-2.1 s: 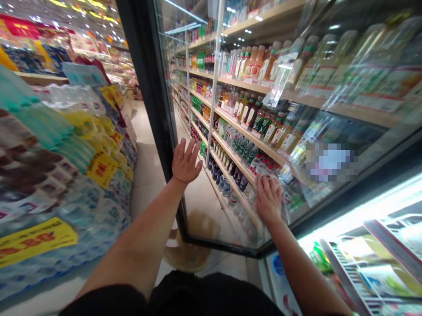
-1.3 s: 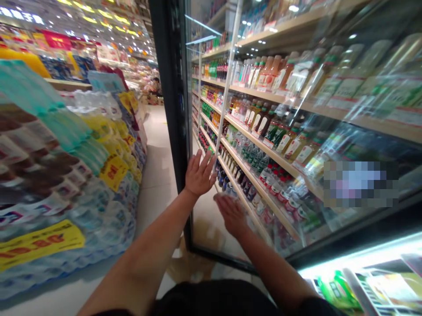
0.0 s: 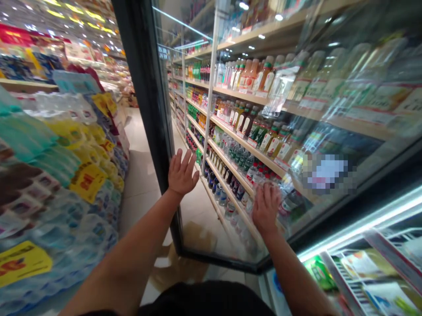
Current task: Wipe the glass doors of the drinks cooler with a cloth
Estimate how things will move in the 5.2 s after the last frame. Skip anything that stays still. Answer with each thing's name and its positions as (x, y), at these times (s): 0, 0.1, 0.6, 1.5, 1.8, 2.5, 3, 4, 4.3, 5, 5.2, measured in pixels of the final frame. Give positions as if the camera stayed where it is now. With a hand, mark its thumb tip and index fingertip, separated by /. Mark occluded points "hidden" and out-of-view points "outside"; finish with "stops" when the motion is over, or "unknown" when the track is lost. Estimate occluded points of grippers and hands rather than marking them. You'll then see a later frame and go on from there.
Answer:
crumpled off-white cloth: (268, 190) (275, 191) (334, 198) (334, 197) (289, 170) (258, 176) (211, 155) (219, 195) (283, 169) (171, 148) (223, 132)
left hand: (198, 172)/(195, 156) (198, 172)/(195, 156) (196, 173)/(195, 158) (196, 171)/(193, 157) (196, 171)/(194, 157) (203, 194)/(215, 187) (190, 194)/(192, 184) (196, 187)/(190, 172) (195, 189)/(198, 177) (191, 186)/(198, 179) (198, 186)/(204, 177)
right hand: (255, 205)/(254, 191) (262, 204)/(264, 190) (318, 196)/(341, 186) (316, 196)/(340, 187) (271, 182)/(283, 167) (247, 186)/(249, 172) (202, 170)/(197, 150) (219, 205)/(207, 193) (265, 178)/(281, 163) (170, 167)/(154, 146) (214, 154)/(208, 131)

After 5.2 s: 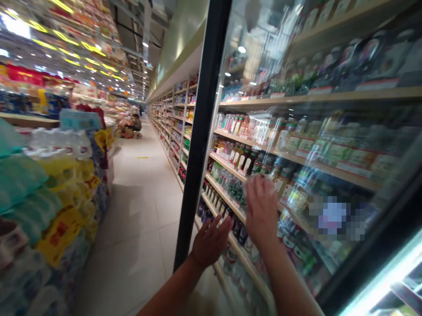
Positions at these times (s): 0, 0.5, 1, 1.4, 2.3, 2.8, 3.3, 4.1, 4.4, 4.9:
crumpled off-white cloth: (260, 186) (235, 189) (276, 180) (309, 185) (278, 204) (299, 211) (323, 220) (359, 229) (352, 225) (341, 194)
left hand: (225, 237)/(231, 227) (224, 229)/(230, 221) (225, 222)/(229, 213) (225, 220)/(230, 210) stops
right hand: (251, 205)/(249, 185) (237, 201)/(231, 181) (270, 192)/(271, 174) (295, 193)/(310, 179) (275, 219)/(269, 202) (288, 227)/(285, 210) (305, 233)/(314, 218) (339, 233)/(361, 225) (338, 224)/(359, 214) (323, 204)/(340, 190)

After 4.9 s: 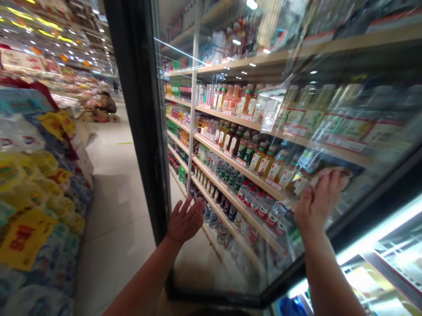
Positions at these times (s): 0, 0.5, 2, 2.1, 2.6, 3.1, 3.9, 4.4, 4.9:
crumpled off-white cloth: (329, 179) (345, 185) (231, 185) (228, 192) (252, 181) (235, 185) (228, 198) (228, 197) (220, 211)
right hand: (307, 190)/(328, 173) (317, 196)/(342, 182) (227, 199)/(219, 180) (229, 204)/(218, 186) (240, 200)/(236, 182) (226, 203)/(218, 185) (225, 215)/(210, 204) (222, 215)/(207, 205) (217, 228)/(204, 218)

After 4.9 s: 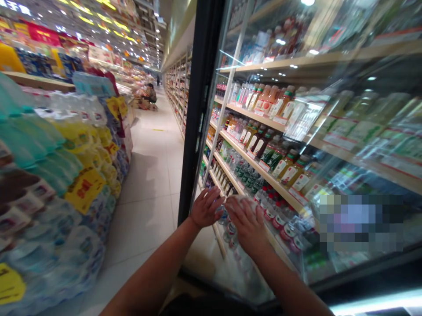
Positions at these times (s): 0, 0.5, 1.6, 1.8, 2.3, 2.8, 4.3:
crumpled off-white cloth: (241, 206) (233, 205) (300, 244) (302, 243) (390, 246) (326, 222) (304, 203)
left hand: (222, 210)/(224, 198) (213, 210)/(218, 187) (222, 208)/(226, 197) (222, 207)/(227, 198) (221, 208)/(227, 199) (220, 207)/(226, 198) (225, 212)/(232, 200)
right hand: (236, 222)/(226, 209) (232, 219)/(224, 205) (283, 246)/(298, 237) (286, 246)/(304, 238) (354, 243)/(393, 243) (301, 231)/(313, 219) (289, 218)/(294, 199)

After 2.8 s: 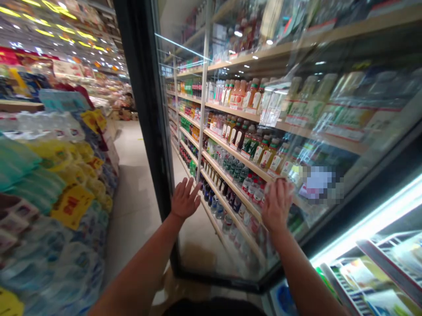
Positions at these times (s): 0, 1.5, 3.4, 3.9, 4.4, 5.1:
crumpled off-white cloth: (280, 188) (258, 175) hidden (251, 141) (226, 110) (244, 156)
right hand: (266, 200)/(269, 187) (250, 189)/(247, 172) (268, 163)/(289, 140) (268, 162)/(288, 139) (267, 162)/(286, 140) (265, 162)/(284, 140)

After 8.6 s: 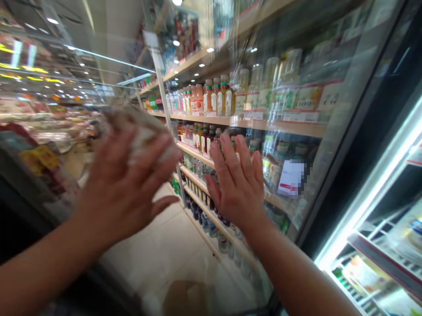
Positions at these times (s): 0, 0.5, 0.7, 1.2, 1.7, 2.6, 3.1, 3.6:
crumpled off-white cloth: hidden (152, 151) (213, 171) (207, 181) (169, 112) outside outside (273, 37)
right hand: (209, 180)/(213, 146) (205, 194)/(198, 178) (204, 200)/(191, 183) (197, 206)/(183, 187) (172, 147)/(135, 99) (98, 15)/outside (179, 56)/outside (246, 92)/(256, 29)

